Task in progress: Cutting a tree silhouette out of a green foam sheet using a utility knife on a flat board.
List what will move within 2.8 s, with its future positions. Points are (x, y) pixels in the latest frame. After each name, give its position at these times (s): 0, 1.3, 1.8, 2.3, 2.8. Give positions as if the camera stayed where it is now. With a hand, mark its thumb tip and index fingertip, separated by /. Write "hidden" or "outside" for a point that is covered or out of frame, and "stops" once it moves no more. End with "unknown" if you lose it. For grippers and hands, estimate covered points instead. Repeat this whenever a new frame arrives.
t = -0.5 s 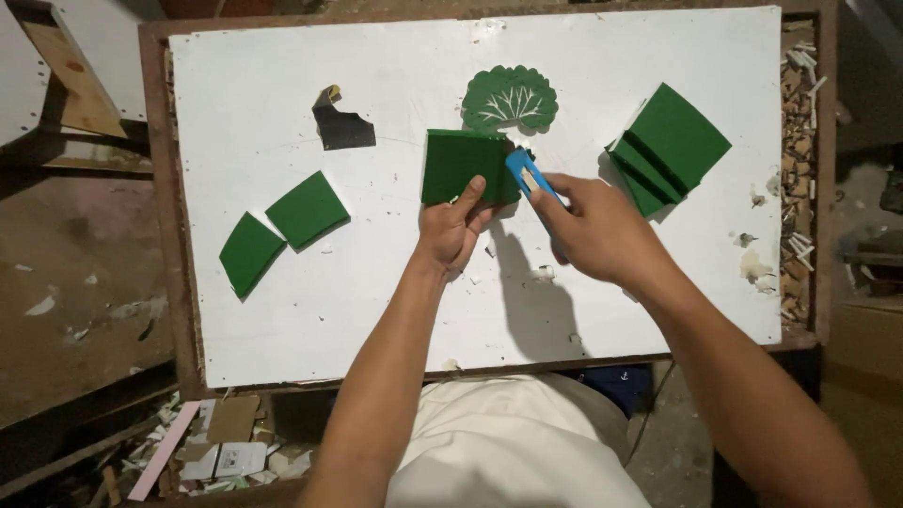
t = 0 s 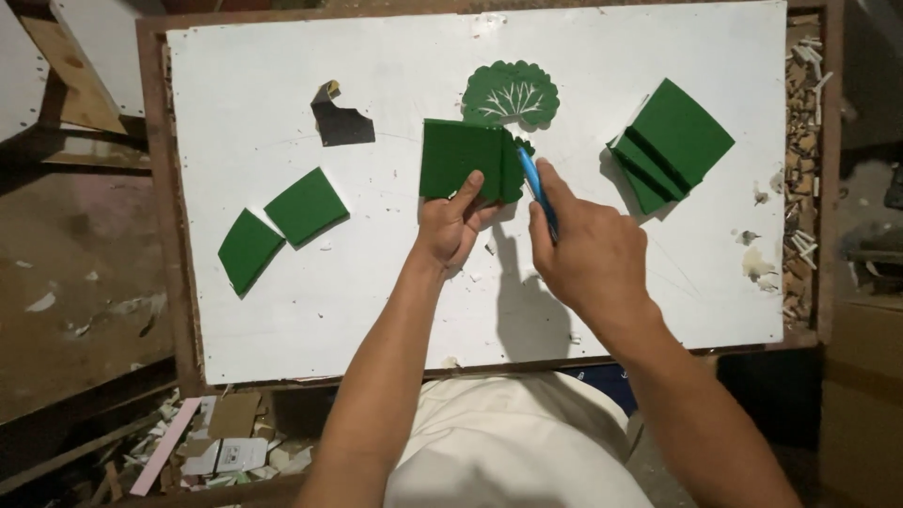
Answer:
blue utility knife: (536, 188) (532, 188) (517, 91) (581, 190) (553, 167)
right hand: (541, 207)/(544, 172) (536, 224)/(551, 213) (510, 148)/(513, 111) (563, 221)/(571, 233) (506, 201)/(529, 205)

